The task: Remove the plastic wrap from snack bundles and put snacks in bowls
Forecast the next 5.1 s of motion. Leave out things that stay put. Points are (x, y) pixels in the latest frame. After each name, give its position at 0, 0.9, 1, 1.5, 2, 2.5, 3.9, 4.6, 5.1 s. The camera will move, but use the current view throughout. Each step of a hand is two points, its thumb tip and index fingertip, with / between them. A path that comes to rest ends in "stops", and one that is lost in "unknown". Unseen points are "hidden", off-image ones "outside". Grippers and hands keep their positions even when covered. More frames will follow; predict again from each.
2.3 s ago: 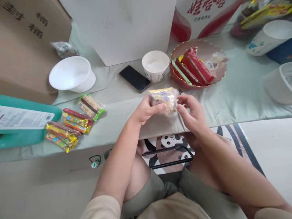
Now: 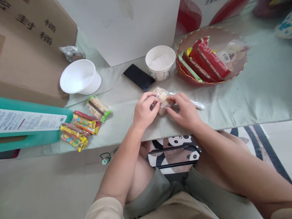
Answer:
yellow snack packets bundle: (163, 97) (157, 109) (154, 109) (162, 106) (163, 96) (156, 100) (164, 110) (161, 105) (161, 106)
clear plastic wrap: (162, 97) (158, 109) (155, 108) (163, 106) (164, 97) (155, 100) (157, 120) (154, 120) (161, 118)
left hand: (159, 103)/(159, 105) (152, 97)/(149, 99) (148, 96)/(144, 98) (161, 106)/(160, 107) (134, 90)/(134, 96) (137, 104)/(139, 95) (143, 128)/(142, 128) (139, 95)/(134, 100) (140, 91)/(141, 98)
right hand: (168, 107)/(165, 100) (166, 107)/(163, 106) (166, 107)/(163, 107) (174, 100)/(173, 102) (193, 90)/(191, 90) (172, 103)/(168, 94) (174, 128)/(172, 132) (164, 112)/(159, 100) (164, 103)/(160, 99)

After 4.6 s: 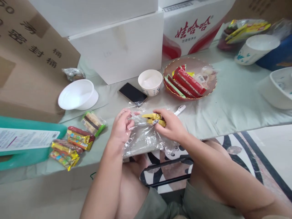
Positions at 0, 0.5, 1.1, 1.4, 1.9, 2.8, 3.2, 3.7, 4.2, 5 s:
yellow snack packets bundle: (153, 119) (153, 119) (145, 123) (148, 124) (157, 120) (191, 66) stops
clear plastic wrap: (147, 133) (152, 131) (140, 138) (140, 140) (129, 147) (137, 135) (137, 132) (141, 121) (151, 120) (152, 116)
left hand: (133, 111)/(129, 115) (133, 107)/(134, 114) (107, 110)/(117, 118) (121, 110)/(128, 119) (89, 124)/(104, 128) (111, 109)/(122, 116) (116, 111)/(115, 116) (119, 102)/(118, 108) (121, 103)/(122, 102) (123, 109)/(117, 111)
right hand: (155, 125)/(151, 114) (154, 117)/(152, 114) (149, 122)/(147, 117) (143, 139)/(143, 123) (157, 115)/(153, 115) (153, 127)/(157, 106) (168, 106)/(173, 107) (164, 114)/(169, 115) (168, 112)/(169, 112) (181, 103)/(185, 108)

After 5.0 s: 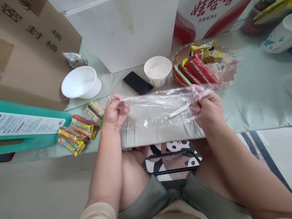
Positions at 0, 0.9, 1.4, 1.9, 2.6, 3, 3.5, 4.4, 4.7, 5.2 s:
clear plastic wrap: (157, 108) (167, 111) (169, 111) (171, 111) (161, 109) (153, 111) (154, 104) (162, 117) (158, 114) (156, 104)
left hand: (126, 99)/(120, 101) (130, 99)/(124, 93) (138, 106)/(133, 101) (136, 111)/(133, 106) (145, 103)/(136, 93) (132, 102)/(117, 89) (152, 111)/(156, 108) (150, 104)/(149, 111) (152, 108)/(147, 101) (155, 106)/(150, 104)
right hand: (191, 96)/(195, 101) (190, 102)/(190, 104) (191, 101)/(189, 104) (194, 101)/(193, 100) (168, 101)/(162, 95) (165, 109)/(165, 107) (162, 106)/(168, 107) (181, 98)/(176, 98) (166, 108)/(174, 92) (165, 103)/(167, 98)

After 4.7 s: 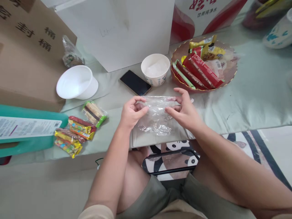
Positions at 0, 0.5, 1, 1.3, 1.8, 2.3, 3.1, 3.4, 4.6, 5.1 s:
clear plastic wrap: (156, 114) (154, 105) (154, 110) (155, 110) (154, 106) (156, 109) (148, 60) hidden hidden hidden
green-edged wafer packets bundle: (94, 114) (94, 114) (94, 114) (94, 114) (94, 114) (94, 114) (94, 114) (94, 114) (118, 87) (144, 99)
clear plastic wrap: (94, 114) (94, 114) (94, 114) (94, 114) (94, 114) (94, 114) (94, 114) (94, 114) (119, 87) (144, 100)
left hand: (150, 109)/(144, 101) (153, 107)/(148, 105) (147, 103)/(143, 103) (137, 97)/(142, 109) (150, 106)/(146, 102) (160, 106)/(156, 105) (140, 98)/(139, 105) (139, 97)/(139, 105) (142, 112)/(150, 115) (145, 102)/(142, 95)
right hand: (164, 108)/(172, 92) (163, 103)/(165, 97) (166, 102)/(166, 102) (170, 100)/(169, 108) (158, 108)/(162, 110) (155, 114)/(156, 102) (155, 71)/(153, 72) (151, 82)/(154, 80) (105, 86)/(105, 75) (159, 104)/(155, 101)

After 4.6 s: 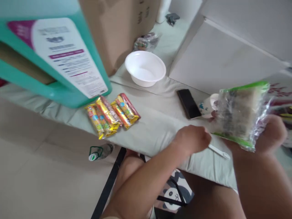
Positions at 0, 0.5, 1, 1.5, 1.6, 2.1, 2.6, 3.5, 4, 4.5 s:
white utility knife: (218, 151) (218, 151) (209, 146) (215, 129) (212, 129) (211, 134) (229, 147) stops
green-edged wafer packets bundle: (241, 114) (207, 123) (203, 114) (207, 119) (205, 120) (197, 111) (204, 137) (210, 137) (208, 140) (203, 136)
clear plastic wrap: (243, 116) (206, 124) (202, 114) (205, 119) (204, 119) (194, 111) (202, 137) (205, 135) (201, 144) (190, 143)
left hand: (206, 134)/(204, 140) (218, 130)/(206, 119) (212, 113)/(202, 107) (214, 128)/(206, 117) (213, 128)/(204, 116) (205, 118)/(192, 104) (206, 140)/(205, 123) (198, 122)/(193, 120) (203, 124)/(193, 129) (190, 131)/(185, 131)
right hand: (237, 108)/(214, 91) (220, 137)/(212, 130) (218, 147)/(213, 143) (218, 133)/(211, 138) (214, 133)/(209, 141) (214, 138)/(209, 137) (212, 142)/(209, 130) (225, 144)/(224, 136) (212, 160)/(206, 162) (212, 145)/(209, 137)

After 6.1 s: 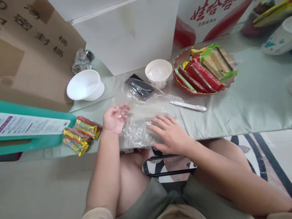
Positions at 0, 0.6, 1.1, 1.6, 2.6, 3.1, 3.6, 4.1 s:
clear plastic wrap: (144, 116) (148, 121) (157, 124) (164, 125) (177, 140) (165, 127) (168, 113) (172, 137)
left hand: (119, 108)/(118, 111) (123, 142)/(126, 123) (126, 122)/(125, 122) (136, 118)/(136, 118) (158, 132)/(174, 120) (165, 117)/(159, 117) (155, 118)/(155, 113) (156, 126)/(157, 126)
right hand: (152, 146)/(146, 130) (170, 132)/(165, 134) (185, 111)/(183, 112) (197, 118)/(199, 105) (172, 123)/(170, 122) (173, 124)/(172, 110) (179, 118)/(178, 117) (176, 116)/(177, 119)

